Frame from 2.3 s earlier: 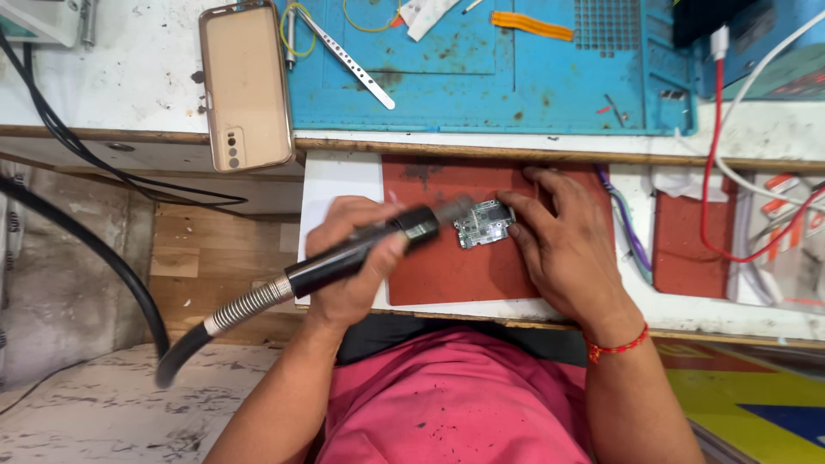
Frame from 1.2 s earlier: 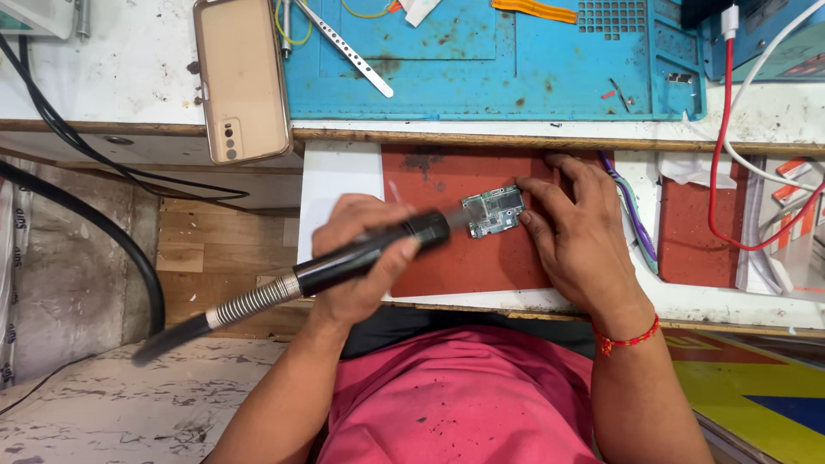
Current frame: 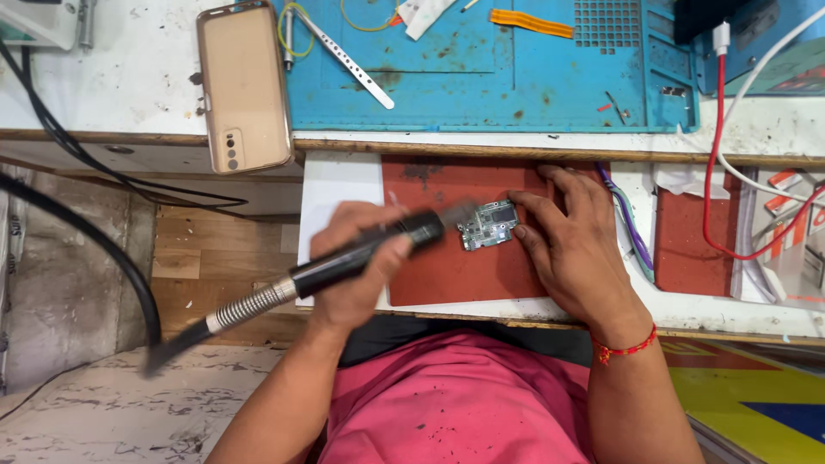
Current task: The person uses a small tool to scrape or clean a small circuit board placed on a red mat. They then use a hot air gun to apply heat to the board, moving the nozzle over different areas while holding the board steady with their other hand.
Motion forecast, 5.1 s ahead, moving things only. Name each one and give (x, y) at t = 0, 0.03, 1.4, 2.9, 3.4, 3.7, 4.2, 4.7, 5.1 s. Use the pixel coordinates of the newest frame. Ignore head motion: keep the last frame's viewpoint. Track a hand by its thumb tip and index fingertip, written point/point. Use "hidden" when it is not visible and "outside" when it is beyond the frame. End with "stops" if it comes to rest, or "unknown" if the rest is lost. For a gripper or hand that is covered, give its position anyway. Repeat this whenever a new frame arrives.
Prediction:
black hot air gun: (367, 254) (364, 248) (369, 259) (371, 257) (375, 264) (376, 279) (380, 282) (374, 267) (375, 271)
left hand: (405, 243)/(398, 220) (409, 249)/(403, 225) (409, 249)/(402, 226) (409, 249)/(401, 222) (416, 257)/(410, 232) (417, 271)/(411, 248) (419, 276)/(413, 253) (417, 258)/(412, 235) (418, 269)/(413, 238)

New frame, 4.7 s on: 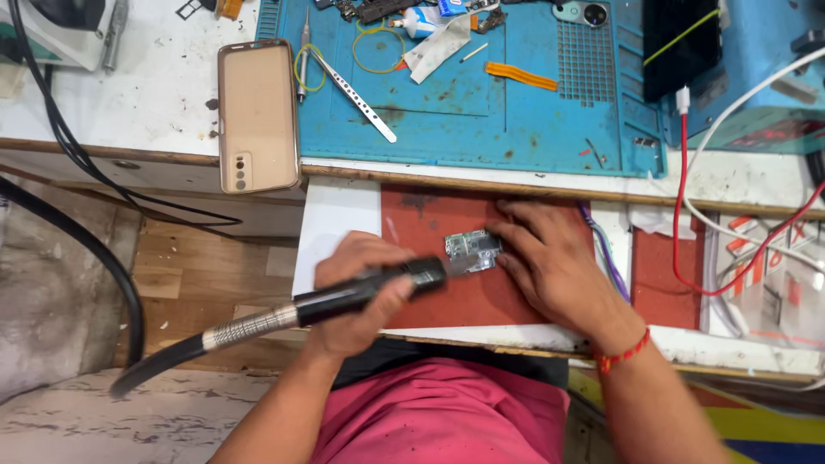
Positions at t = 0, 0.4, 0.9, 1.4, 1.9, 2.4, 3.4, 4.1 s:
black hot air gun: (370, 291) (370, 295) (370, 298) (369, 293) (370, 289) (357, 278) (358, 288) (349, 278)
left hand: (412, 285)/(407, 262) (412, 295)/(408, 266) (409, 291)/(406, 266) (407, 285)/(402, 263) (411, 280)/(402, 259) (394, 263)/(386, 240) (395, 281)/(391, 257) (386, 263)/(377, 242)

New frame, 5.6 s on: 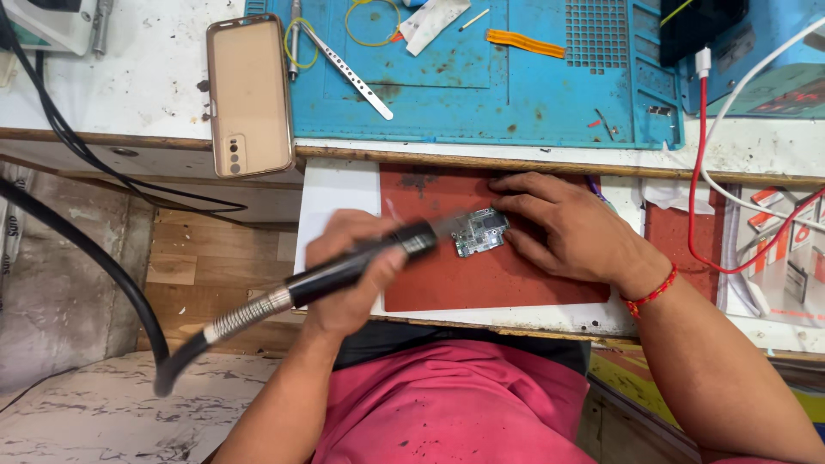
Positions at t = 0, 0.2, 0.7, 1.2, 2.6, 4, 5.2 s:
left hand: (398, 256)/(394, 233) (386, 239)/(378, 218) (398, 254)/(389, 230) (395, 261)/(392, 238) (394, 252)/(390, 235) (387, 243)/(380, 226) (390, 244)/(385, 227)

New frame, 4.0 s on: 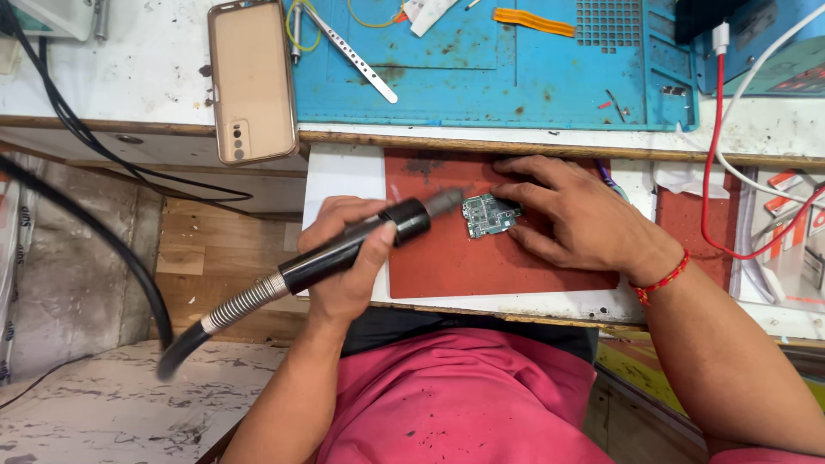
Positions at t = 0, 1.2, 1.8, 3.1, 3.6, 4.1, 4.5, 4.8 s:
black hot air gun: (355, 246) (358, 248) (378, 267) (367, 253) (352, 251) (358, 251) (374, 272) (361, 256)
small green circuit board: (491, 214) (482, 221) (479, 218) (491, 218) (481, 223) stops
left hand: (390, 229)/(383, 212) (393, 229)/(388, 212) (418, 265)/(414, 238) (401, 236)/(396, 221) (386, 232)/(383, 214) (392, 236)/(389, 217) (416, 266)/(410, 239) (396, 242)/(393, 224)
right hand: (519, 231)/(497, 190) (521, 228)/(499, 191) (516, 228)/(498, 190) (524, 231)/(522, 192) (516, 232)/(513, 197) (510, 233)/(501, 196) stops

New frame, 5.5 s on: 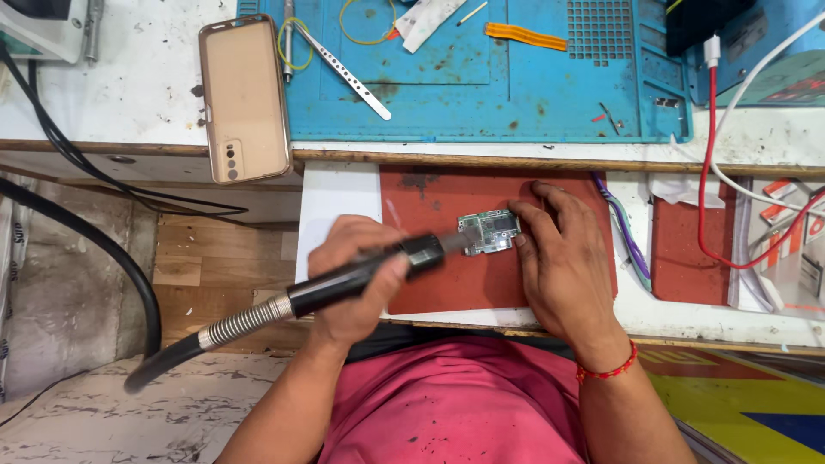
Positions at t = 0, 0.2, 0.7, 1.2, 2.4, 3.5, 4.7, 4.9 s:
black hot air gun: (366, 276) (374, 280) (365, 285) (364, 278) (371, 277) (368, 265) (367, 266) (357, 260)
left hand: (406, 260)/(400, 242) (415, 275)/(410, 250) (406, 276)/(404, 253) (405, 267)/(403, 247) (413, 265)/(406, 245) (405, 256)/(398, 235) (407, 255)/(398, 232) (395, 245)/(387, 223)
right hand: (520, 237)/(515, 202) (521, 238)/(516, 203) (501, 258)/(495, 208) (516, 253)/(509, 207) (508, 248)/(501, 207) (515, 241)/(508, 206) (517, 236)/(512, 203) (518, 235)/(512, 202)

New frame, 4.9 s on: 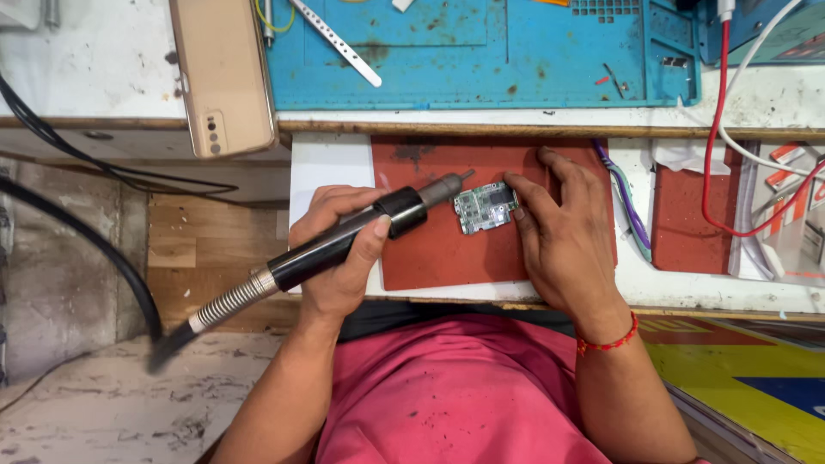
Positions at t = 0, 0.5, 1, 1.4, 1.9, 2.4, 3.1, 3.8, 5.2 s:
black hot air gun: (348, 238) (357, 241) (361, 241) (370, 254) (368, 248) (358, 242) (356, 242) (359, 250) (370, 260)
left hand: (387, 222)/(378, 200) (395, 226)/(387, 202) (401, 228)/(395, 203) (413, 243)/(405, 218) (406, 238)/(398, 216) (393, 230)/(389, 206) (394, 226)/(383, 208) (397, 234)/(385, 214) (415, 253)/(408, 225)
right hand: (515, 210)/(509, 175) (517, 213)/(509, 179) (518, 213)/(509, 176) (517, 212)/(509, 175) (517, 212)/(510, 175) (517, 212)/(510, 175) (492, 228)/(506, 176) (502, 224)/(502, 175) (520, 214)/(510, 172)

